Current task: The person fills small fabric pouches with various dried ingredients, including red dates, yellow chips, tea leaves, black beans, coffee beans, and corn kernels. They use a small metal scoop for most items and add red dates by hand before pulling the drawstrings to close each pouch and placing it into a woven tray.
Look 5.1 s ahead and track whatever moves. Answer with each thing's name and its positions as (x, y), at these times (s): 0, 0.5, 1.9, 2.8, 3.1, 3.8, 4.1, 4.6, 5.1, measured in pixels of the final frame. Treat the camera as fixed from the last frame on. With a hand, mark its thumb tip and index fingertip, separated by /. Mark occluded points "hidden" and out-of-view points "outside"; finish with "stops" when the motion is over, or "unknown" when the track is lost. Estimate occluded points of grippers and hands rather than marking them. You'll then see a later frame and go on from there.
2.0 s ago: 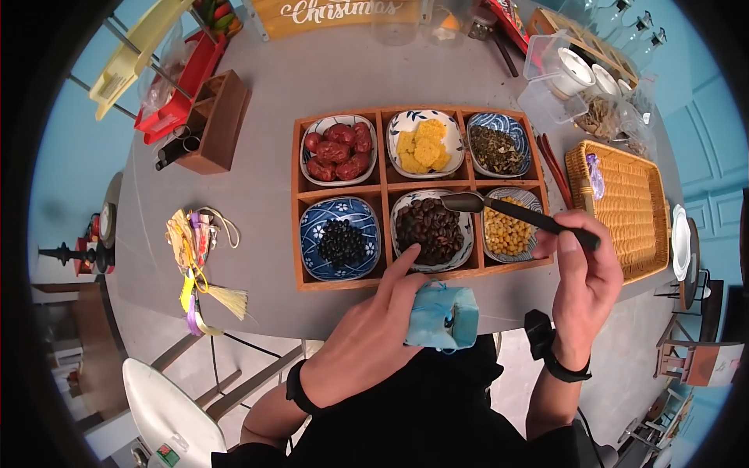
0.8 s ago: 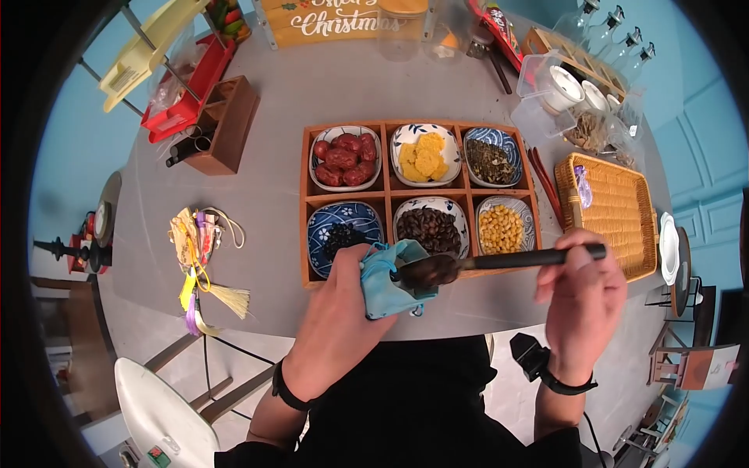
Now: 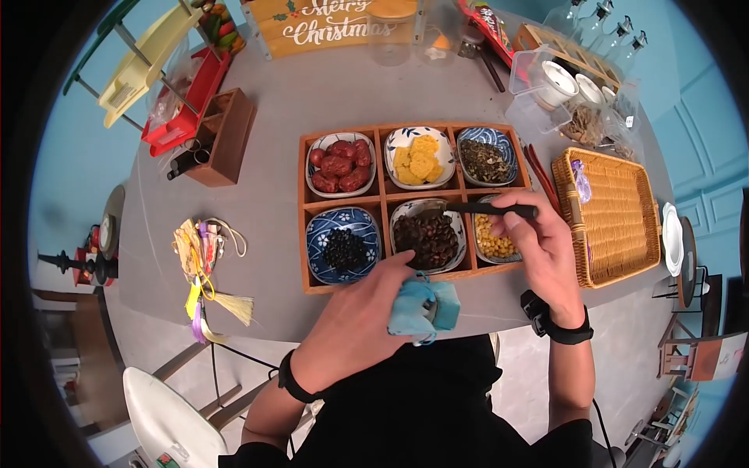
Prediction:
metal scoop with black handle: (470, 207) (473, 227) (480, 235) (479, 232) (508, 223) (498, 212) (483, 216) (473, 235) (509, 223)
blue drawstring pouch with tassel: (424, 309) (434, 302) (432, 316) (406, 306) (390, 289) (398, 294) (428, 318) (431, 313) (388, 291)
left hand: (412, 326)/(407, 274) (411, 321)/(412, 273) (421, 330)/(414, 284) (406, 332)/(393, 277) (397, 315)/(368, 258) (399, 317)/(384, 263) (413, 333)/(409, 291) (418, 330)/(410, 287) (389, 316)/(366, 263)
right hand: (509, 219)/(498, 204) (511, 214)/(499, 214) (511, 245)/(505, 230) (529, 219)/(515, 219) (570, 212)/(555, 210) (543, 224)/(532, 206) (529, 223)/(516, 208) (518, 222)/(503, 221) (573, 210)/(555, 209)

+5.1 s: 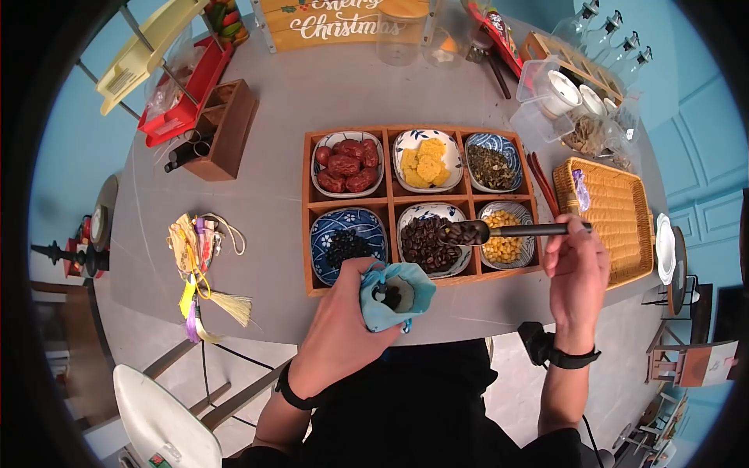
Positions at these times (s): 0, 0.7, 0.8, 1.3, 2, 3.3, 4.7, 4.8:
metal scoop with black handle: (515, 230) (531, 239) (520, 243) (493, 238) (522, 229) (543, 261) stops
blue drawstring pouch with tassel: (396, 295) (376, 324) (379, 325) (432, 320) (397, 284) (408, 285) (448, 342) (445, 345)
left hand: (395, 320)/(374, 266) (415, 335)/(388, 292) (416, 334)/(389, 292) (425, 337)/(416, 287) (411, 305)/(379, 256) (439, 309)/(396, 251) (409, 367)/(421, 335) (406, 366)/(421, 337)
right hand: (579, 221)/(561, 218) (586, 255)/(580, 238) (570, 258)/(564, 240) (531, 250)/(525, 235) (589, 223)/(571, 218) (538, 310)/(542, 292) (477, 330)/(468, 319) (475, 332)/(465, 321)

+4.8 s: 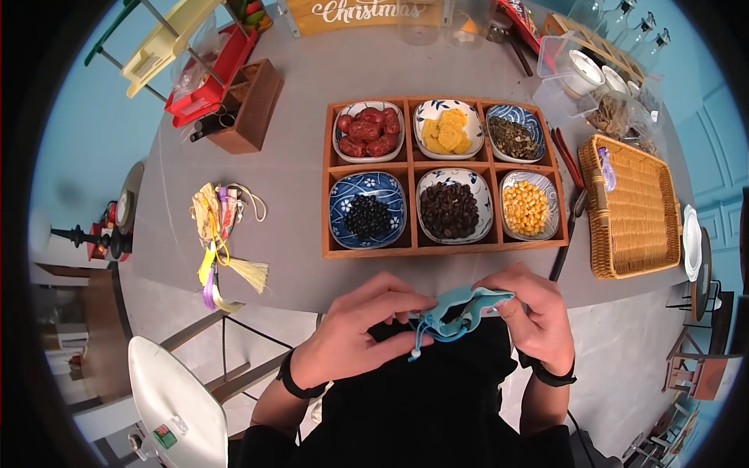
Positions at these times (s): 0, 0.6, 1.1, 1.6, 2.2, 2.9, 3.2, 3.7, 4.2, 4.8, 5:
blue drawstring pouch with tassel: (460, 311) (453, 318) (425, 335) (449, 329) (429, 326) (480, 326) (513, 324) (588, 316) (657, 299) (656, 244) (640, 204)
left hand: (418, 332)/(434, 300) (414, 331)/(430, 306) (401, 326)/(406, 318) (420, 319)/(423, 319) (339, 320)/(356, 312) (478, 321)/(495, 307) (578, 278)/(570, 287) (712, 252)/(678, 269) (716, 250)/(697, 248) (347, 237)/(354, 191) (314, 224)/(325, 189)
right hand: (493, 300)/(483, 287) (486, 309)/(473, 297) (468, 358)/(469, 295) (458, 348)/(469, 315) (507, 329)/(501, 308) (499, 301)/(500, 280) (461, 316)/(558, 251) (537, 259)/(586, 235) (615, 279)/(636, 275) (651, 232)/(652, 244) (632, 188)/(638, 202)

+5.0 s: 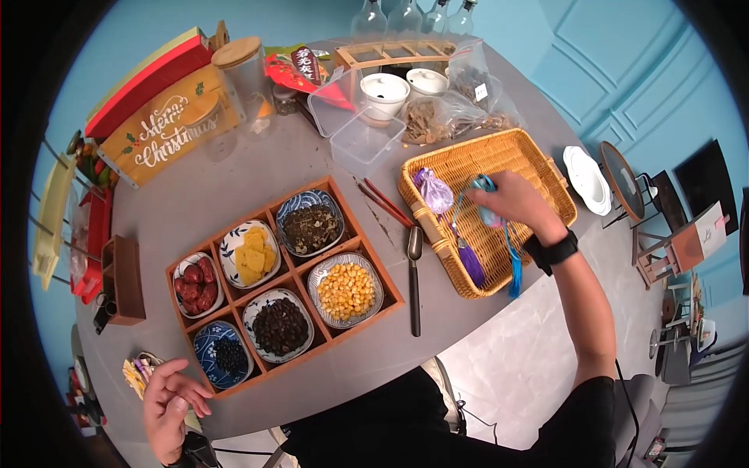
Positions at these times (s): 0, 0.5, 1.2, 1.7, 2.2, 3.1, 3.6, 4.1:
blue drawstring pouch with tassel: (488, 202) (461, 180) stops
yellow drawstring pouch with tassel: (135, 377) (135, 377) (135, 377) (134, 380) (119, 399) (268, 443) (287, 448) (299, 439)
left hand: (181, 397)/(182, 360) (175, 405)/(174, 373) (176, 418)/(172, 406) (145, 388)/(137, 391) (127, 412)/(125, 415) outside/(274, 458) outside/(261, 429) (317, 447)/(288, 412)
right hand: (471, 193)/(489, 198) (444, 170)/(466, 173) (407, 306)/(405, 283) (414, 299)/(419, 276) (428, 311)/(432, 282) (305, 463)/(289, 457) (332, 456)/(318, 450) (337, 455)/(311, 445)

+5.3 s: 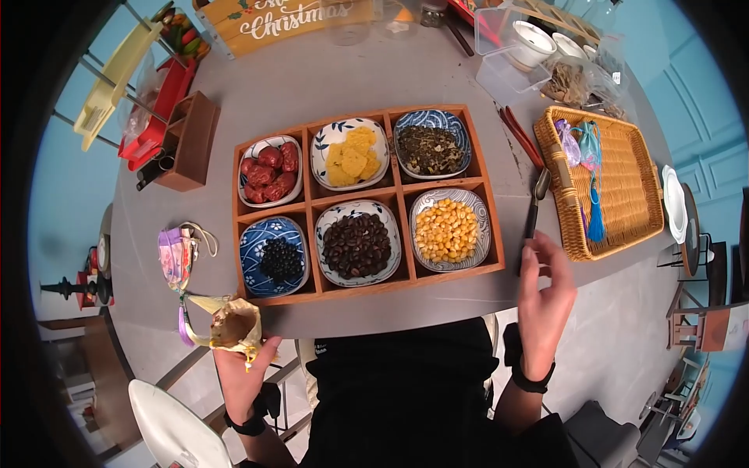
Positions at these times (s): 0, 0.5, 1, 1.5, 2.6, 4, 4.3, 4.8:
metal scoop with black handle: (531, 220) (553, 218) (531, 234) (508, 225) (510, 286) (505, 228) (544, 227) (551, 224)
yellow drawstring pouch with tassel: (235, 328) (255, 349) (460, 328) (473, 309) (385, 287) (410, 326) (397, 299) (403, 308)
left hand: (275, 343)/(245, 314) (321, 363)/(273, 302) (447, 347)/(440, 293) (455, 338)/(447, 281) (402, 310)/(364, 257) (423, 351)/(402, 289) (407, 322)/(374, 274) (415, 336)/(384, 279)
right hand: (518, 257)/(530, 235) (567, 246)/(566, 245) (560, 252)/(558, 232) (534, 222)/(525, 216) (560, 322)/(559, 295) (544, 216)/(527, 218) (599, 215)/(580, 215) (611, 249)/(600, 226)

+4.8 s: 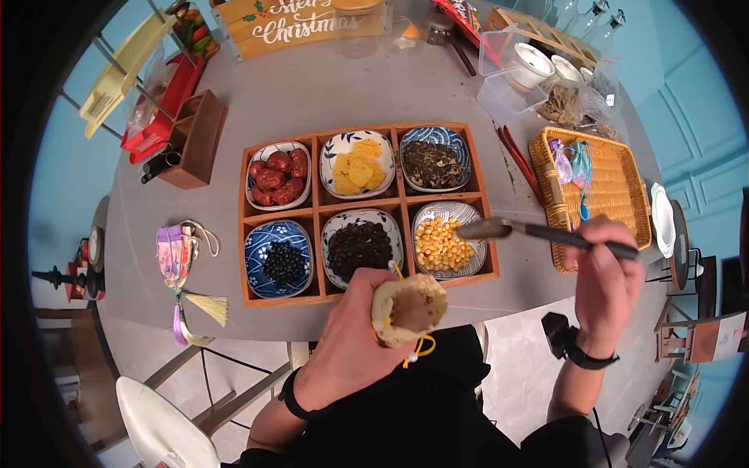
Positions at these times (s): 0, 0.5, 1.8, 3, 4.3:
metal scoop with black handle: (545, 233) (499, 216) (520, 288) (492, 245) (527, 242)
yellow drawstring pouch with tassel: (408, 309) (455, 324) (409, 305) (459, 319) (412, 318)
left hand: (418, 335)/(391, 282) (446, 344)/(441, 294) (419, 327)/(393, 276) (442, 336)/(441, 294) (423, 344)/(399, 288)
right hand: (599, 254)/(589, 235) (531, 224)/(519, 214) (564, 308)/(555, 293) (524, 235)/(511, 236) (534, 268)/(541, 264)

